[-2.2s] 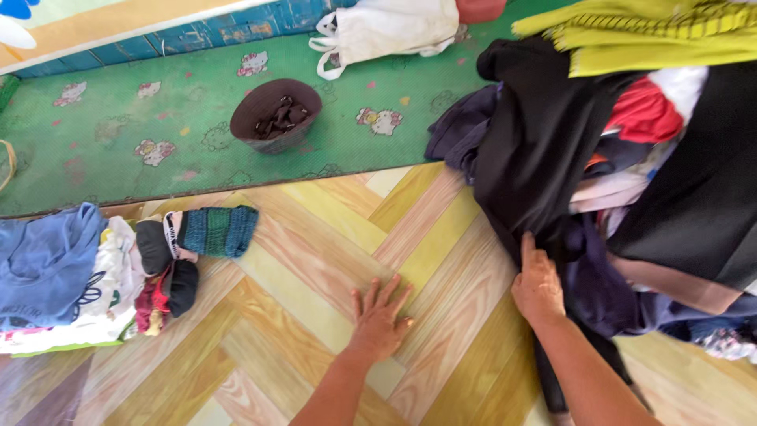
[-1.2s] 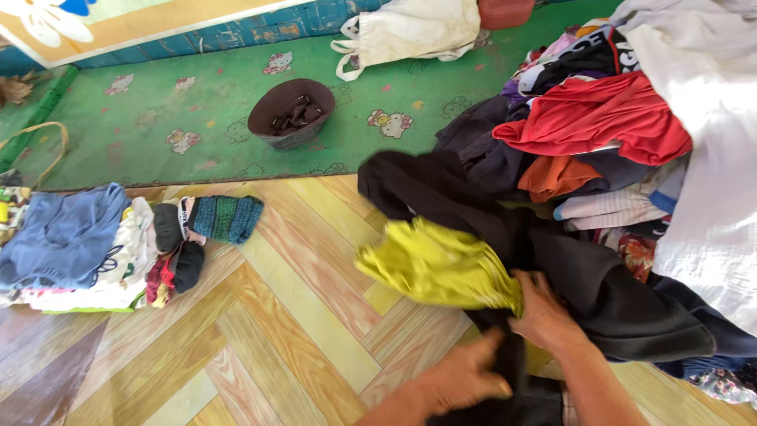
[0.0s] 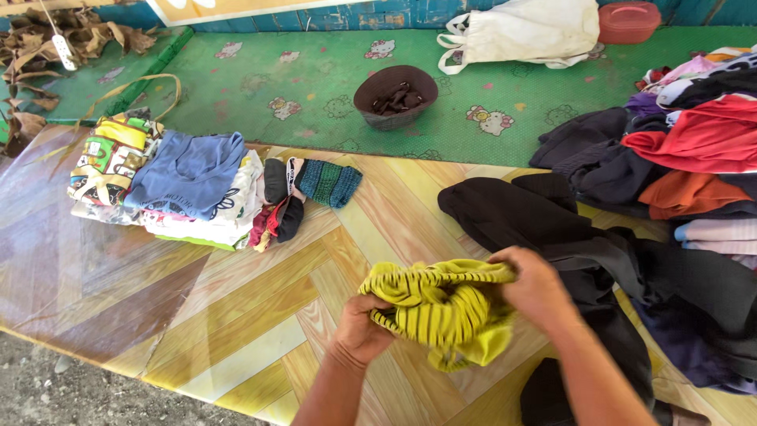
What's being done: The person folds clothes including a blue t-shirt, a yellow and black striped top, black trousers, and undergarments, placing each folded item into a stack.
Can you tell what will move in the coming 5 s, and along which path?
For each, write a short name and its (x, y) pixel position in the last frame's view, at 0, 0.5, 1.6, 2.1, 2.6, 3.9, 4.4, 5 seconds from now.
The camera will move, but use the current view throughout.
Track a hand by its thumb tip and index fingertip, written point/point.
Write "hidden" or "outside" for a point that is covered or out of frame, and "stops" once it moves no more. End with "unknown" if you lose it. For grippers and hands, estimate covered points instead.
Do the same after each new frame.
yellow and black striped garment: (442, 308) (389, 318) (390, 249) (371, 263) (381, 243) (349, 272) (346, 278) (379, 273)
left hand: (392, 298)/(410, 278) (345, 282)/(367, 275) (321, 278)/(320, 264) (359, 325)/(351, 304) (352, 310)/(338, 284) (264, 270)/(280, 259) (361, 193)/(379, 159) (350, 370)/(350, 347)
right hand: (500, 289)/(492, 264) (443, 281)/(414, 281) (471, 255)/(467, 249) (439, 320)/(445, 289) (439, 298)/(445, 264) (401, 298)/(412, 285) (414, 305)/(404, 294) (466, 334)/(451, 317)

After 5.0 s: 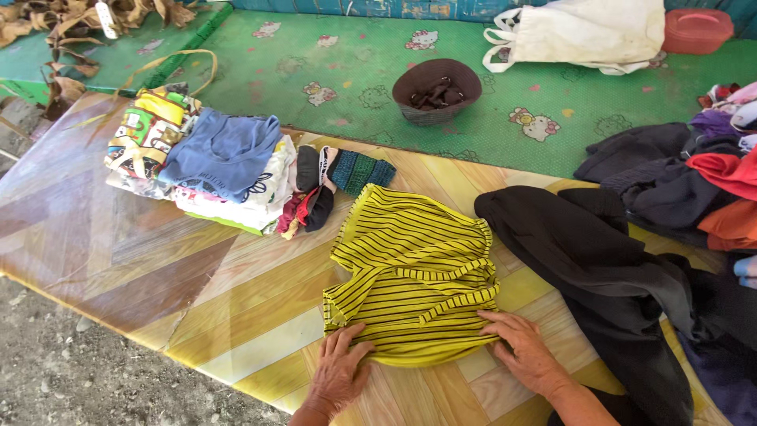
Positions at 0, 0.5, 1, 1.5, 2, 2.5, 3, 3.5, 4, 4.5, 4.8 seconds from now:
yellow and black striped garment: (414, 280) (427, 326) (417, 297) (435, 299) (441, 301) (437, 302) (401, 292) (409, 286) (410, 292) (383, 316) (346, 288)
left hand: (372, 373)/(374, 351) (339, 366)/(340, 368) (361, 242)/(358, 248) (387, 256)/(374, 228) (441, 322)/(440, 286) (438, 309)/(451, 302) (356, 272)/(359, 258) (416, 316)/(412, 281) (408, 352)/(401, 292) (361, 292)/(380, 292) (327, 290)/(344, 283)
right hand: (495, 350)/(480, 330) (530, 392)/(520, 383) (491, 300)/(504, 270) (501, 297)/(558, 287) (507, 315)/(520, 314) (494, 300)/(501, 285) (423, 288)/(432, 268) (429, 316)/(471, 288) (425, 311)/(423, 307) (428, 301)/(426, 303) (384, 277)/(372, 276)

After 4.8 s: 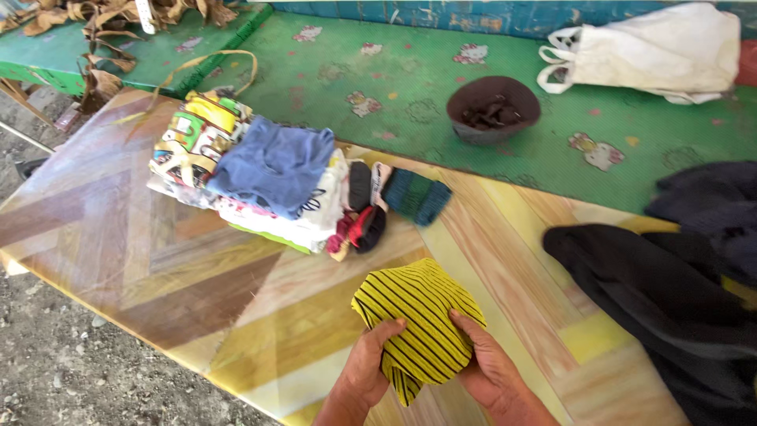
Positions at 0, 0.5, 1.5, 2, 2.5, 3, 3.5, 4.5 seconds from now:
yellow and black striped garment: (419, 322) (336, 253) (296, 141) (285, 163) stops
black trousers with brown cuffs: (668, 314) (668, 314) (668, 314) (668, 314) (668, 314) (706, 339) (572, 399) (586, 390)
left hand: (399, 322)/(414, 315) (315, 261)/(324, 248) (286, 167)/(280, 158) (295, 193)/(269, 185) (480, 298)/(480, 275) (599, 354)/(591, 341) (553, 361)/(555, 360) (505, 395)/(505, 377)
right hand: (456, 313)/(439, 309) (378, 246)/(367, 239) (318, 151)/(326, 140) (349, 203)/(351, 199) (519, 303)/(535, 285) (692, 380)/(718, 336) outside/(599, 400) (610, 326)/(589, 312)

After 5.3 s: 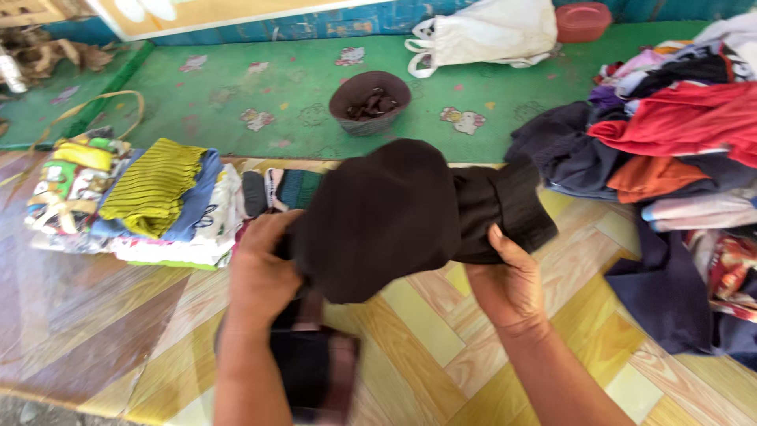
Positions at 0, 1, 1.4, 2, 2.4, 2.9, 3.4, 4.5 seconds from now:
black trousers with brown cuffs: (384, 225) (397, 289) (411, 304) (433, 290) (452, 286) (453, 312) (422, 295) (499, 275)
left hand: (303, 249)/(299, 215) (309, 231)/(308, 226) (383, 245)/(382, 227) (440, 219)/(421, 189) (443, 191)/(425, 176) (520, 226)/(500, 210) (534, 298)/(540, 261) (446, 335)/(413, 305)
right hand: (491, 234)/(480, 207) (589, 310)/(585, 302) (574, 330)/(595, 323) (569, 313)/(567, 305) (608, 284)/(604, 270) (567, 267)/(554, 261) (544, 256)/(533, 250) (750, 244)/(704, 211)

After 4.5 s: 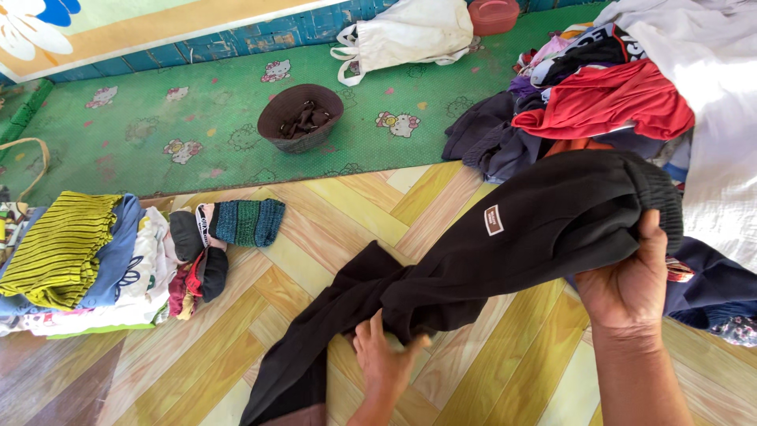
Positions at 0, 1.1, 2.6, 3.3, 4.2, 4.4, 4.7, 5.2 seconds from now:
black trousers with brown cuffs: (455, 272) (403, 282) (405, 294) (401, 309) (405, 311) (407, 310) (397, 306) (401, 310)
left hand: (417, 338)/(381, 315) (345, 342)/(337, 304) (192, 400)/(183, 361) (251, 364)/(237, 320) (223, 344)/(239, 296) (211, 331)/(215, 313) (153, 358)/(142, 356) (177, 366)/(168, 366)
right hand: (657, 213)/(619, 188) (569, 242)/(560, 234) (569, 243)/(565, 237) (454, 293)/(460, 271) (493, 299)/(486, 291) (493, 295)/(488, 288) (487, 293)/(482, 286) (470, 283)/(458, 263)

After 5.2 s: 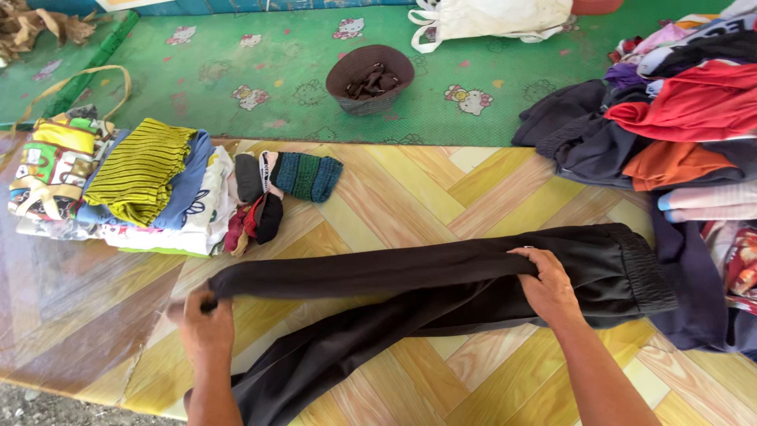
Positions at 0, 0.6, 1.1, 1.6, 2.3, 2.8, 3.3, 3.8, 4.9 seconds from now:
black trousers with brown cuffs: (444, 290) (494, 281) (492, 281) (501, 289) (460, 302) (440, 274) (436, 287) (450, 282) (423, 285)
left hand: (227, 300)/(219, 299) (452, 265)/(451, 253) (338, 365)/(331, 346) (338, 376)/(331, 358) (209, 373)/(214, 343) (269, 296)/(269, 278) (255, 300)/(245, 276) (251, 297)/(219, 282) (351, 254)/(364, 247)
right hand: (520, 276)/(511, 253) (475, 295)/(475, 247) (569, 243)/(594, 221) (443, 307)/(434, 292) (441, 290)/(440, 281) (397, 317)/(389, 295) (397, 347)/(388, 336) (410, 330)/(405, 297) (462, 236)/(495, 190)

